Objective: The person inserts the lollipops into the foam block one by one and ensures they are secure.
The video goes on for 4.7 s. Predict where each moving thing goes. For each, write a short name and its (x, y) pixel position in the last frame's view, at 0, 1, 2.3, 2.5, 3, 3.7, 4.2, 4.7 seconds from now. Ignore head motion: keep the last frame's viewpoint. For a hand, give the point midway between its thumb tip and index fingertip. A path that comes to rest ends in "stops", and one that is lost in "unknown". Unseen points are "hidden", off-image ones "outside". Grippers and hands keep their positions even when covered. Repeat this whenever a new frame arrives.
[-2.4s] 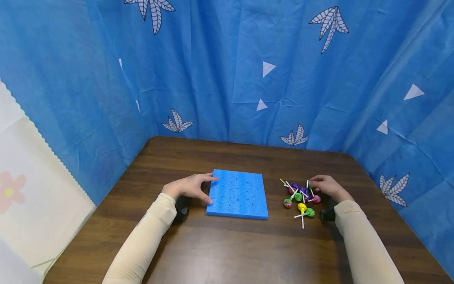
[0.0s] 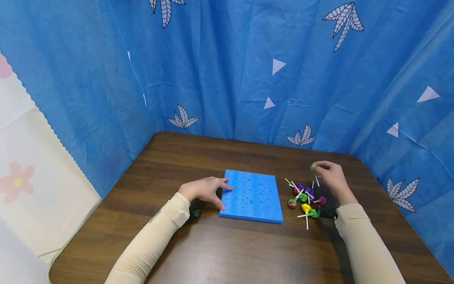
green and red lollipop: (314, 170) (289, 162) (263, 157) (259, 156) (246, 155) (243, 161) (241, 163) (239, 166)
right hand: (315, 166) (289, 157) (265, 154) (260, 153) (248, 154) (244, 158) (241, 160) (239, 164)

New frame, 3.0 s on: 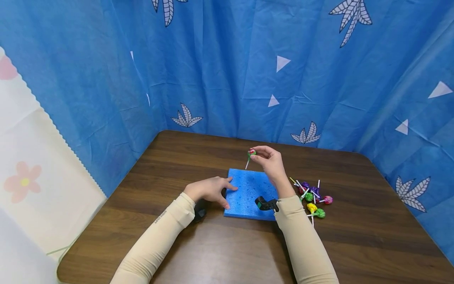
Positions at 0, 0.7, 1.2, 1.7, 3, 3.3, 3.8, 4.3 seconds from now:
green and red lollipop: (250, 155) (247, 160) (244, 162) (243, 165) stops
right hand: (252, 153) (248, 157) (245, 159) (243, 163) (242, 167) (242, 168) (242, 167) (250, 160)

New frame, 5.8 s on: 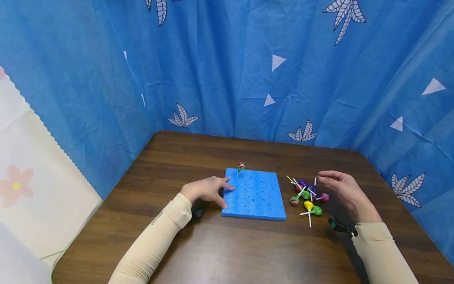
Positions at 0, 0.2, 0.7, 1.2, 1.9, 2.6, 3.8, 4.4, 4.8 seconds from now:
pink lollipop: (324, 197) (324, 197) (324, 197) (325, 197) (325, 197) (326, 194) (317, 184) (308, 176) (299, 171)
right hand: (319, 178) (326, 183) (329, 195) (326, 197) (325, 198) (327, 195) (316, 182) (309, 174) (301, 168)

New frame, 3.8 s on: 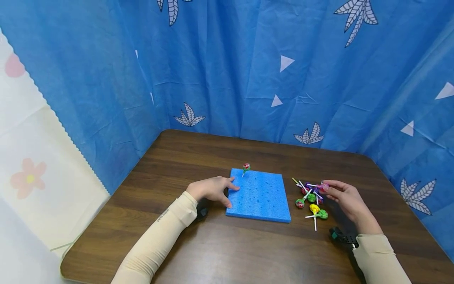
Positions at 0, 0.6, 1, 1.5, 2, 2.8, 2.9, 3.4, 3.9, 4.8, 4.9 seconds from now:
pink lollipop: (323, 187) (314, 179) (305, 173) (296, 168) (288, 165) (275, 164) (273, 164) (269, 163) (266, 164) (263, 167) (263, 166)
right hand: (322, 185) (315, 177) (307, 170) (297, 165) (290, 160) (277, 160) (275, 161) (270, 161) (266, 162) (263, 164) (263, 165)

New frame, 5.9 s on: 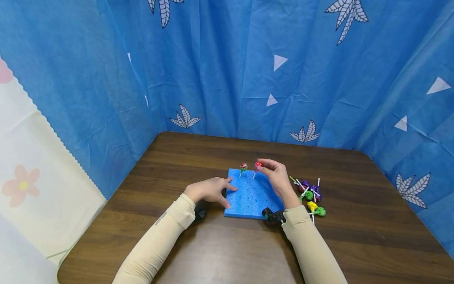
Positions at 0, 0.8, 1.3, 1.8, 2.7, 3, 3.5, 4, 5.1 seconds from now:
right hand: (259, 164) (258, 166) (257, 168) (255, 168) (267, 158) (275, 160) (302, 176) (320, 197) (322, 211)

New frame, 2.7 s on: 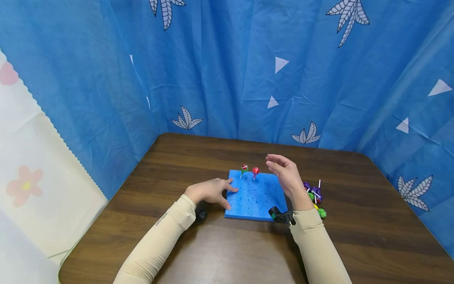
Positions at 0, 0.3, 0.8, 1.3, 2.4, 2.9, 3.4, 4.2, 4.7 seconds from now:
green lollipop: (322, 213) (322, 213) (322, 213) (322, 213) (320, 213) (320, 213) (320, 213) (320, 206) (312, 199)
right hand: (268, 160) (277, 162) (304, 178) (322, 200) (323, 213) (322, 212) (321, 214) (321, 206) (314, 200)

